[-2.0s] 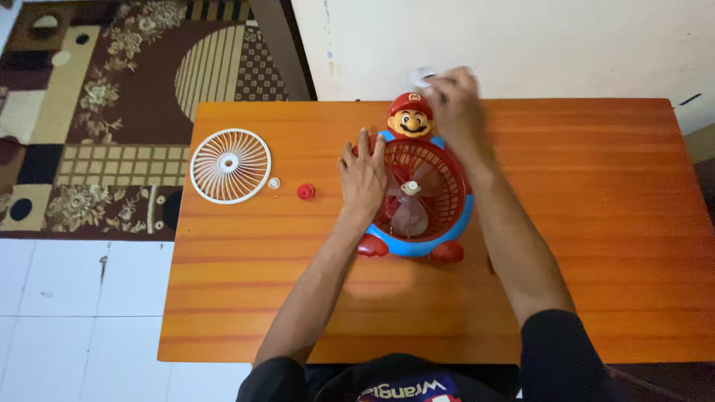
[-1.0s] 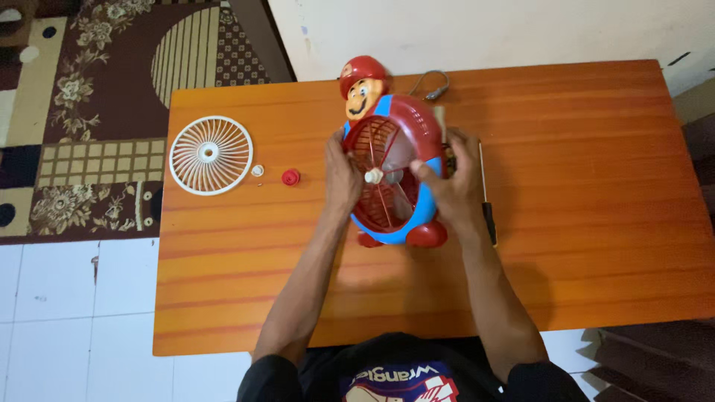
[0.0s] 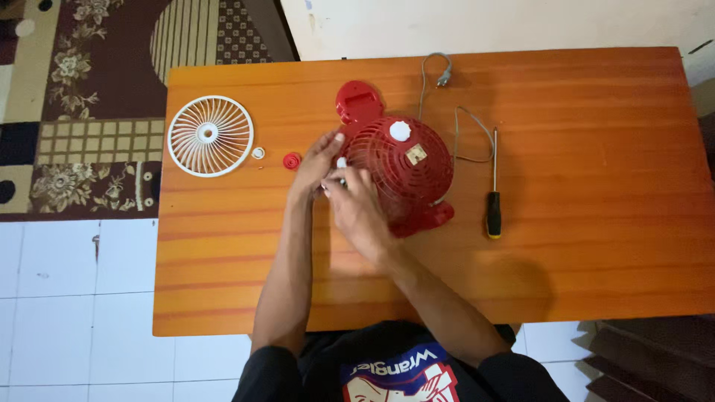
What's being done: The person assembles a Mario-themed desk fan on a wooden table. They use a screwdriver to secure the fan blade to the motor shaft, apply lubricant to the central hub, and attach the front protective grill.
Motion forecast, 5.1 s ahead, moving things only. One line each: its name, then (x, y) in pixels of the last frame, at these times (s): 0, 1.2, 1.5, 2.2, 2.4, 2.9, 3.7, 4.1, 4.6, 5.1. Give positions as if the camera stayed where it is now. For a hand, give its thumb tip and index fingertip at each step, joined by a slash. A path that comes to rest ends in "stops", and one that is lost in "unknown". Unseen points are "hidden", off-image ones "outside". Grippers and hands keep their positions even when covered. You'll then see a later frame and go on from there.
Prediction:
red and blue Mario desk fan: (395, 168) (392, 160) (393, 160) (389, 155) (389, 156) stops
white, black and yellow patterned cloth: (338, 174) (418, 181) (427, 178) (430, 178) (427, 178) (426, 172) (428, 180) (423, 184) (429, 179) (442, 181)
left hand: (333, 134)/(338, 129) (346, 132)/(343, 122) (340, 130)/(339, 120) (397, 152)/(400, 138) stops
right hand: (334, 194)/(325, 179) (405, 195)/(409, 160) (417, 174)/(424, 164) (421, 180)/(420, 171) (428, 182)/(421, 171) (424, 185)/(425, 181) (426, 182)/(423, 181) (421, 182)/(418, 181) (432, 179)/(428, 175) (428, 182)/(431, 177)

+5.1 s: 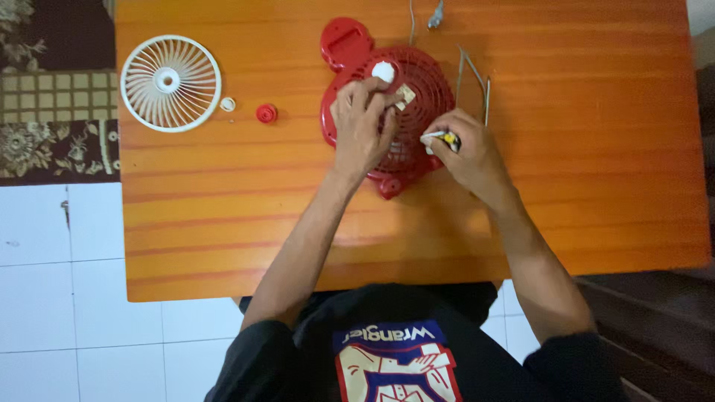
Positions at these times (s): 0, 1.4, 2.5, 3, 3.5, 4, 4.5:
white, black and yellow patterned cloth: (442, 140) (431, 136) (421, 133) (424, 145) (445, 138) (444, 134) (463, 112)
right hand: (427, 141)/(431, 135) (412, 135)/(415, 131) (418, 134)/(418, 129) (417, 145)/(419, 135) (434, 135)/(437, 123) (435, 131)/(441, 120) (451, 110)/(452, 98)

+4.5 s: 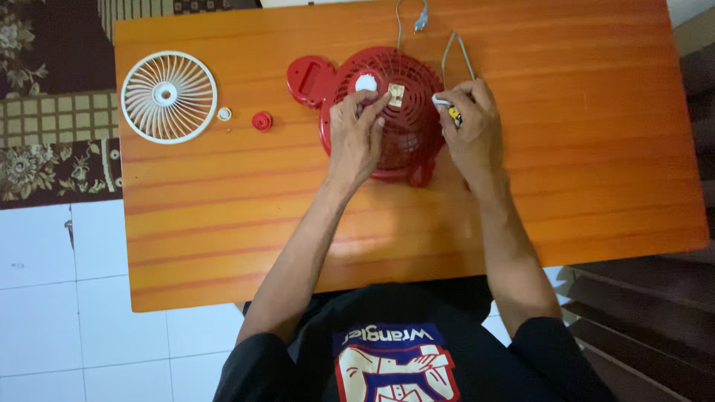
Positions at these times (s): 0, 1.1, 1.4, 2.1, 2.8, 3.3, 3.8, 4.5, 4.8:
white, black and yellow patterned cloth: (450, 111) (395, 75) (377, 97) (418, 67) (401, 50) (406, 41) (396, 51) (399, 47) (405, 47)
left hand: (380, 119)/(387, 93) (398, 134)/(337, 85) (399, 133)/(340, 81) (402, 131)/(341, 77) (400, 136)/(346, 78) (399, 139)/(344, 80) (402, 139)/(348, 77) stops
right hand: (438, 109)/(438, 97) (386, 77)/(383, 68) (374, 107)/(368, 97) (406, 70)/(414, 62) (387, 56)/(388, 42) (394, 27)/(397, 20) (401, 47)/(388, 47) (396, 49)/(392, 47) (402, 50)/(405, 51)

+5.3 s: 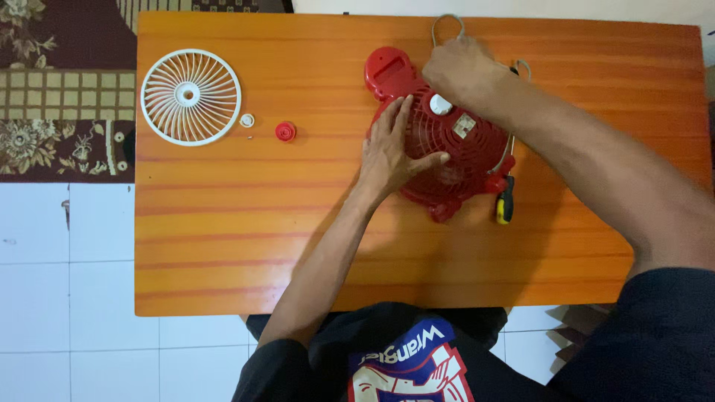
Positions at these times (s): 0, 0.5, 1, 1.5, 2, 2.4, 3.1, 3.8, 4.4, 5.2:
red and blue Mario desk fan: (438, 138) (444, 138) (439, 138) (387, 122) (386, 122) (388, 121) stops
white, black and yellow patterned cloth: (459, 72) (470, 73) (513, 117) (459, 131) (470, 164) (428, 187) (427, 208) (428, 202) (426, 200) (434, 185)
left hand: (445, 160)/(405, 96) (445, 163)/(409, 94) (427, 159)/(398, 94) (358, 118)/(336, 80) (357, 117)/(334, 80) (363, 117)/(337, 80) (365, 116)/(339, 79) (364, 115)/(339, 78) (365, 116)/(339, 79) (372, 116)/(343, 77)
right hand: (450, 84)/(453, 83) (462, 82)/(460, 73) (490, 102)/(490, 97) (446, 116)/(451, 112) (457, 150)/(462, 142) (418, 178)/(427, 173) (413, 198)/(428, 182) (412, 192)/(422, 171) (408, 188)/(415, 171) (429, 174)/(433, 165)

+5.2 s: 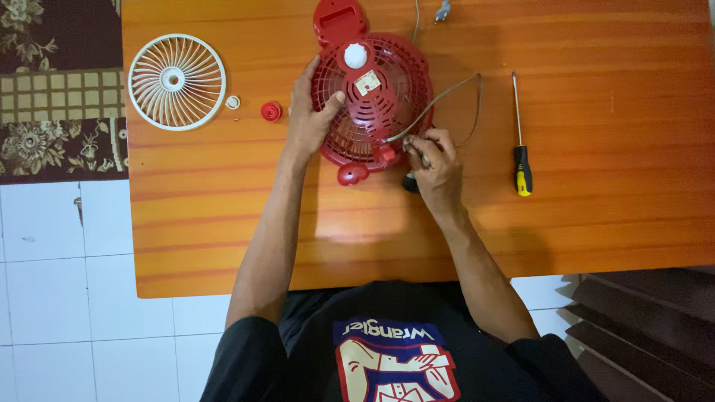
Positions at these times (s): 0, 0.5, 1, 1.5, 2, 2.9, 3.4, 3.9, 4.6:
red and blue Mario desk fan: (370, 98) (374, 99) (373, 100) (377, 98) (381, 100) (382, 97) (387, 100) (388, 102) (391, 94)
white, black and yellow patterned cloth: (416, 161) (428, 164) (409, 131) (433, 157) (420, 103) (410, 117) (423, 117) (420, 116) (402, 174)
left hand: (347, 94)/(317, 57) (348, 95)/(321, 57) (349, 98)/(321, 59) (353, 95)/(323, 55) (357, 96)/(328, 58) (360, 95)/(330, 54) (364, 98)/(334, 56) (368, 101)/(337, 59) (383, 102)/(334, 65)
right hand: (410, 150)/(413, 140) (420, 139)/(426, 131) (397, 117)/(405, 110) (431, 144)/(434, 135) (408, 94)/(409, 77) (410, 117)/(413, 113) (401, 111)/(405, 106) (412, 116)/(421, 112) (394, 158)/(398, 144)

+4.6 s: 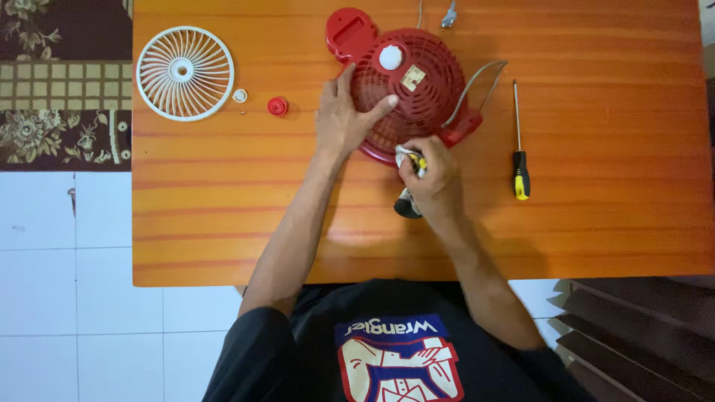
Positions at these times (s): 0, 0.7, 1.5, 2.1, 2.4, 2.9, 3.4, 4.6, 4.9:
red and blue Mario desk fan: (403, 95) (409, 94) (407, 92) (432, 96) (405, 104) (397, 96) (386, 87) (394, 92) (393, 94)
white, black and yellow patterned cloth: (412, 173) (425, 194) (464, 160) (517, 133) (492, 145) (470, 147) (449, 210) (483, 146) (466, 162)
left hand: (396, 102)/(348, 64) (405, 110)/(352, 72) (349, 96)/(333, 89) (367, 86)/(354, 47) (366, 57)/(342, 39) (359, 30)/(333, 18) (426, 28)/(416, 10) (333, 90)/(315, 65) (331, 93)/(312, 69)
right hand: (405, 157)/(411, 144) (409, 172)/(411, 168) (457, 127)/(471, 117) (517, 87)/(500, 90) (495, 91)/(481, 101) (459, 99)/(464, 85) (417, 160)/(436, 166) (497, 107)/(498, 114) (483, 109)/(489, 104)

